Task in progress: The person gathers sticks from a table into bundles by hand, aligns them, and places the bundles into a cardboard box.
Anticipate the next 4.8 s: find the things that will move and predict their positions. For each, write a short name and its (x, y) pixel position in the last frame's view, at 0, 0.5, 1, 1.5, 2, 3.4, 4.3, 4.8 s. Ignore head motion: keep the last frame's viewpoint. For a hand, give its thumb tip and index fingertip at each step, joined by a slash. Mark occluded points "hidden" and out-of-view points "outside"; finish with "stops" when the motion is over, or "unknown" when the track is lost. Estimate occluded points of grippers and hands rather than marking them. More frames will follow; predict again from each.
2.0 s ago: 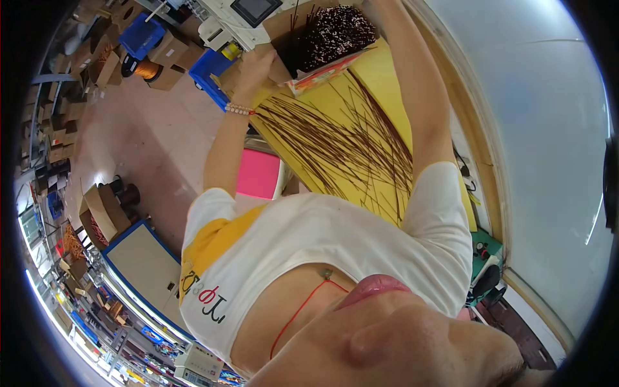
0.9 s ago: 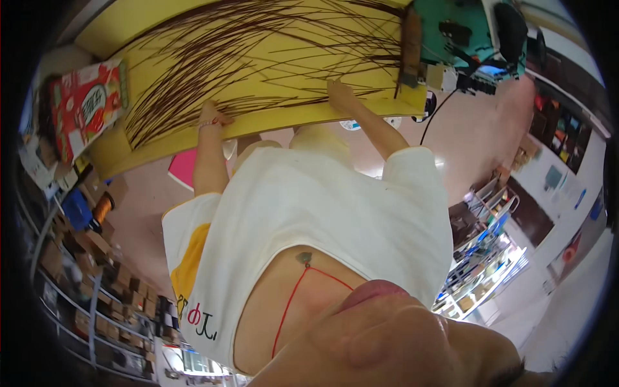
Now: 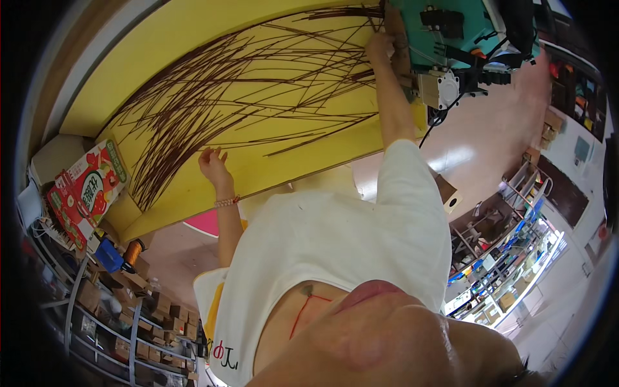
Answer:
loose pile of dark brown sticks: (208, 102) (213, 97) (212, 99) (208, 100) (223, 91) (221, 100) (227, 105) (216, 106)
left hand: (213, 151)/(210, 148) (228, 134)/(227, 129) (282, 119)/(276, 112) (343, 112)/(345, 95) (278, 136)/(280, 126) (276, 113)/(278, 105) (301, 137)/(308, 123) (275, 138)/(275, 129)
right hand: (372, 41)/(384, 39) (278, 99)/(274, 86) (376, 12)/(372, 2) (372, 17)/(368, 5) (320, 30)/(320, 27) (279, 58)/(276, 52) (378, 78)/(373, 70) (271, 87)/(272, 82)

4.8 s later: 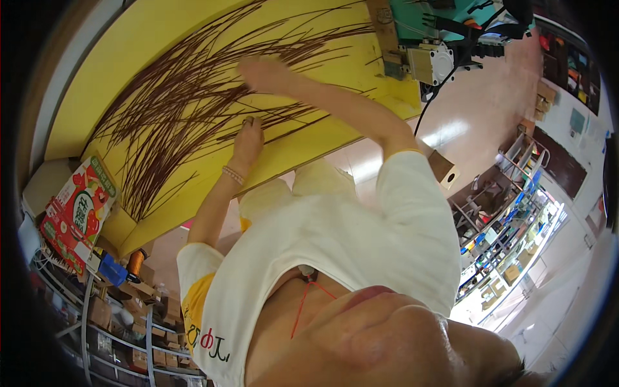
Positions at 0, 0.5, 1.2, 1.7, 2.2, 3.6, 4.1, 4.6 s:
loose pile of dark brown sticks: (193, 104) (189, 108) (190, 113) (190, 108) (189, 108) (180, 93) stops
left hand: (260, 131)/(259, 121) (254, 126)/(251, 120) (256, 130)/(254, 124) (255, 130)/(255, 124) (239, 137)/(239, 134) (258, 142)/(254, 141) (253, 148)/(250, 146) (225, 168)/(223, 163)
right hand: (250, 78)/(250, 73) (333, 47)/(326, 42) (297, 41)/(289, 35) (364, 67)/(357, 61) (351, 91)/(346, 85) (384, 57)/(384, 56) (473, 115)/(477, 115) (268, 100)/(269, 95)

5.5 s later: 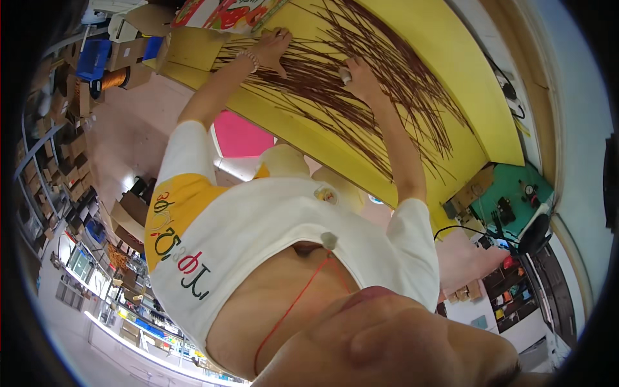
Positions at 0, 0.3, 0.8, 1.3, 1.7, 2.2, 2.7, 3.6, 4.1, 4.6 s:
bundle of dark brown sticks: (311, 74) (312, 84) (312, 80) (294, 67) (249, 90) (205, 117) outside (260, 21) outside outside
left hand: (283, 74)/(292, 33) (269, 88)/(279, 64) (268, 78)/(269, 66) (241, 66)/(240, 61) (216, 103)/(218, 95) (178, 165)/(170, 156) (284, 8)/outside (279, 15)/(269, 10) (296, 27)/(289, 24) unknown
right hand: (343, 72)/(347, 64) (345, 90)/(349, 82) (352, 87)/(354, 79) (350, 72)/(353, 66) (275, 66)/(260, 74) (224, 46)/(223, 88) outside (218, 26)/(219, 10) outside unknown

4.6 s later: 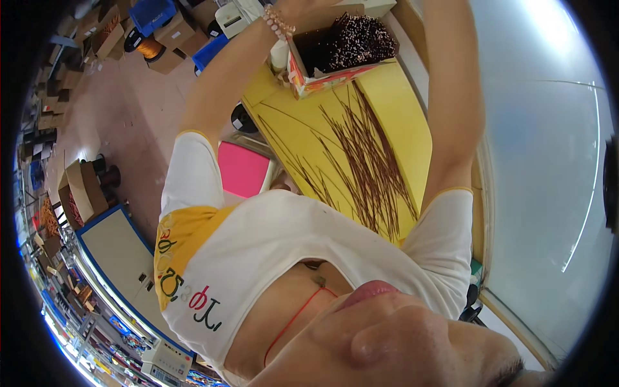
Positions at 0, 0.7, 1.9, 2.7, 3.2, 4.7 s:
bundle of dark brown sticks: (354, 67) (340, 17) hidden hidden hidden hidden
bundle of dark brown sticks: hidden hidden (362, 181) (363, 173) (386, 166) (336, 172)
left hand: outside (343, 40)/(338, 29) (325, 188)/(338, 191) (349, 156)/(358, 153) (373, 176)/(379, 166) (355, 190)/(339, 192)

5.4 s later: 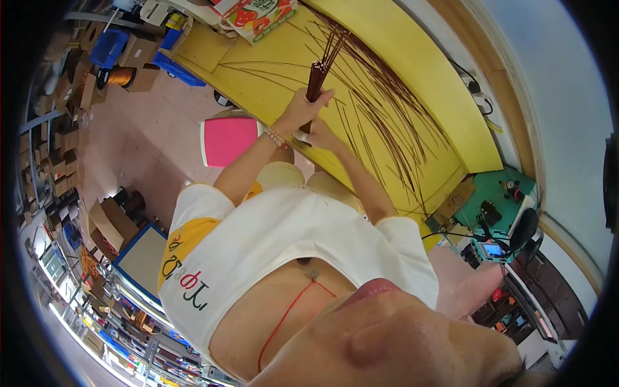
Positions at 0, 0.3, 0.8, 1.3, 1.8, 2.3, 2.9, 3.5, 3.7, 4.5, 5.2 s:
red printed cardboard box: (257, 15) (257, 15) (257, 15) (257, 15) outside outside outside outside stops
bundle of dark brown sticks: (312, 97) (325, 104) (311, 101) (306, 97) (359, 102) (370, 98) (384, 53) (402, 26) outside outside hidden
left hand: (336, 96)/(329, 107) (344, 100)/(332, 113) (324, 85)/(319, 104) (329, 72)/(316, 93) outside outside outside outside outside outside outside/(182, 1)
right hand: (304, 131)/(304, 115) (397, 38)/(387, 31) (337, 93)/(338, 78) (294, 71)/(296, 63) (346, 96)/(346, 114) (355, 94)/(354, 111) (365, 47)/(360, 65) (386, 18)/(378, 38) outside outside outside

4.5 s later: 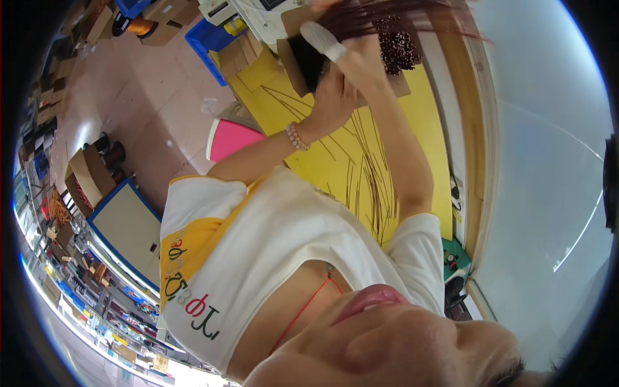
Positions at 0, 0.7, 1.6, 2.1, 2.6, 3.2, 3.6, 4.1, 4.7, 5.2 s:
red printed cardboard box: (343, 56) (343, 56) (341, 74) (329, 79) stops
loose pile of dark brown sticks: (372, 179) (372, 179) (372, 179) (390, 177) (387, 180) (390, 167) (390, 174) (388, 171) (381, 193) (378, 190)
few thin brown sticks: (293, 108) (293, 108) (293, 108) (293, 108) (293, 108) (299, 108) (308, 113) (341, 180) hidden hidden
left hand: (355, 77)/(353, 67) (279, 38)/(262, 32) (331, 34)/outside (327, 44)/(334, 28) (367, 35)/(366, 13) (294, 107)/(302, 99) (295, 109)/(301, 107) (335, 176)/(343, 176) (378, 154)/(388, 152) (386, 132)/(392, 132)
right hand: (319, 28)/(328, 13) (439, 78)/(440, 69) (423, 61)/(411, 50) (405, 177)/(402, 174) (400, 187)/(404, 184) (401, 160)/(407, 155) (409, 179)/(412, 176) (399, 179)/(405, 176) (398, 216)/(402, 218) (376, 215)/(380, 210)

